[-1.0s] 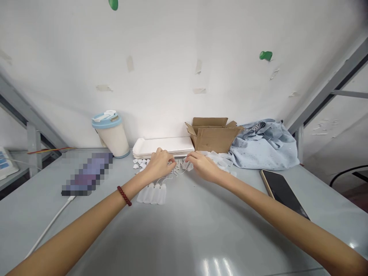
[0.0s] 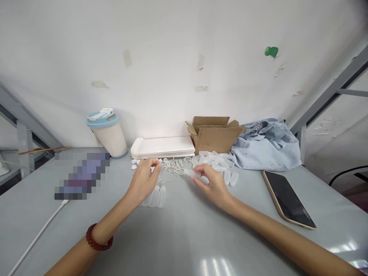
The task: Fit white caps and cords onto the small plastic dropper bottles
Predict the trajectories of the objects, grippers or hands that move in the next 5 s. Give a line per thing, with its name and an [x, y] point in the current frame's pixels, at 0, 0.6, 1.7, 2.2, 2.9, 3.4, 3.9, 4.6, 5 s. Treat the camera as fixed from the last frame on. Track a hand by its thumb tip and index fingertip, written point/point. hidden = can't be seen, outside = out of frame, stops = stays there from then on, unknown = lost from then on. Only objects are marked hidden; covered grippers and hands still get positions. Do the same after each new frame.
small translucent dropper bottle: [191, 173] [190, 186] [195, 183] [191, 193] [194, 200] [192, 202] [192, 200] [192, 205] [173, 196]
white nozzle cap with cord: [160, 163] [175, 186] hidden [179, 191] [183, 197] [186, 198] [190, 192] [179, 187] [173, 185]
left hand: [161, 164]/[162, 168] [172, 185]/[174, 191] [180, 205]/[183, 213] [179, 188]/[179, 193] [186, 197]/[185, 198] [187, 198]/[189, 199] [179, 196]/[185, 181] [191, 208]/[197, 197] [171, 202]/[178, 186]
right hand: [194, 175]/[194, 172] [194, 193]/[204, 195] [197, 191]/[205, 195] [194, 202]/[195, 196] [194, 207]/[193, 197] [192, 209]/[188, 191] [191, 204]/[187, 192] [188, 203]/[189, 198] [187, 212]/[182, 197]

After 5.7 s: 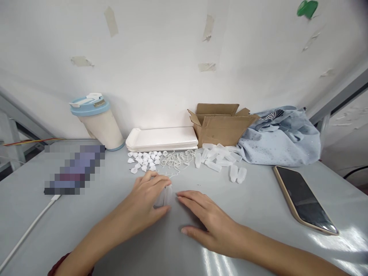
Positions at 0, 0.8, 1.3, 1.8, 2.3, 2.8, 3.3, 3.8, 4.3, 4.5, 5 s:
left hand: [164, 202]/[173, 187] [163, 202]/[172, 188] [152, 175]/[155, 169] [165, 196]/[163, 175] [155, 212]/[151, 173] [153, 207]/[144, 176] [155, 206]/[144, 178] [156, 205]/[145, 177] [146, 205]/[135, 179] stops
right hand: [184, 231]/[176, 199] [184, 232]/[178, 200] [186, 229]/[178, 198] [196, 193]/[191, 177] [182, 207]/[187, 202] [160, 213]/[175, 201] [160, 209]/[176, 201] stops

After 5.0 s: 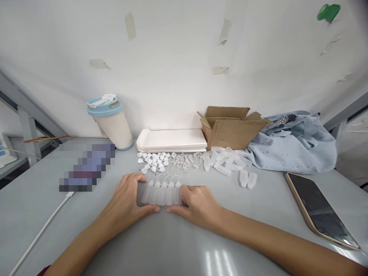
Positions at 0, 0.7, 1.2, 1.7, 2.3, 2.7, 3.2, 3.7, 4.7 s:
small translucent dropper bottle: [207, 163] [207, 163] [207, 163] [206, 163] [205, 163] [203, 164] [202, 188] [200, 197] [204, 199]
white nozzle cap with cord: hidden hidden hidden hidden [186, 159] [182, 158] [188, 180] [192, 189] [200, 185]
left hand: [156, 204]/[145, 181] [151, 203]/[141, 182] [148, 203]/[140, 182] [160, 181]/[159, 173] [182, 164]/[184, 171] [183, 161]/[183, 163] [185, 175]/[183, 179] [194, 194]/[194, 195] [204, 209]/[206, 191]
right hand: [167, 211]/[183, 201] [172, 213]/[187, 205] [172, 214]/[187, 204] [189, 202]/[201, 186] [215, 162]/[203, 163] [210, 166]/[202, 164] [203, 192]/[200, 186] [200, 205]/[197, 195] [198, 196]/[197, 188]

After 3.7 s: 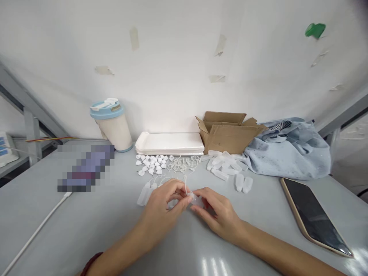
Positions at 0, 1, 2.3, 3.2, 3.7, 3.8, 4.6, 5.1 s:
small translucent dropper bottle: [195, 200] [200, 202] [182, 199] [181, 199] [181, 198] [182, 198] [184, 201] [184, 201]
white nozzle cap with cord: [188, 192] [196, 188] [183, 186] stops
white nozzle cap with cord: hidden hidden hidden hidden hidden hidden [190, 166] [186, 156]
left hand: [189, 197]/[189, 197] [198, 211]/[201, 194] [180, 205]/[186, 191] [178, 205]/[186, 192] [182, 206]/[184, 191] [184, 207]/[184, 190] [180, 174]/[189, 176] [175, 163]/[187, 155]
right hand: [195, 208]/[193, 197] [194, 199]/[193, 191] [188, 210]/[184, 194] [188, 213]/[183, 195] [189, 213]/[183, 195] [189, 212]/[183, 195] [221, 171]/[220, 169] [219, 179]/[217, 176]

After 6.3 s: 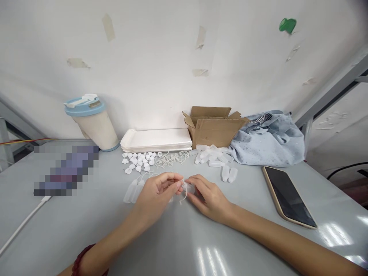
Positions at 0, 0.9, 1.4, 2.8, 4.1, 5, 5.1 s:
small translucent dropper bottle: [189, 189] [188, 189] [187, 192] [187, 189] [188, 185] [177, 192] [177, 192]
white nozzle cap with cord: [184, 188] [180, 187] [182, 191] [180, 185] [186, 178] [178, 180] [177, 181]
left hand: [183, 180]/[183, 181] [183, 181]/[181, 183] [185, 186]/[185, 192] [182, 189]/[181, 195] [183, 189]/[190, 186] [175, 195]/[183, 183] [171, 196]/[181, 184]

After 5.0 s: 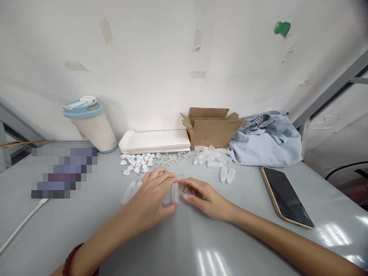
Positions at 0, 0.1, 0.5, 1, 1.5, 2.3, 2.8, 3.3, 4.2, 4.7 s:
small translucent dropper bottle: hidden hidden hidden hidden hidden [210, 157] [212, 156] [205, 164] [194, 172] [194, 174]
white nozzle cap with cord: hidden hidden hidden hidden hidden hidden [167, 153] [166, 154] [159, 150] [161, 154]
left hand: [172, 197]/[181, 184] [169, 198]/[179, 185] [170, 199]/[180, 187] [171, 200]/[178, 186] [171, 201]/[178, 188] [169, 171]/[171, 166] [166, 165]/[167, 152] [166, 167]/[168, 153] [150, 153]/[158, 149] [159, 158]/[160, 155]
right hand: [184, 193]/[176, 184] [183, 197]/[176, 185] [182, 206]/[174, 186] [182, 205]/[175, 186] [181, 206]/[175, 187] [212, 161]/[207, 152] [212, 157]/[209, 152] [204, 166]/[199, 159] [196, 177]/[190, 168] [194, 178]/[189, 170]

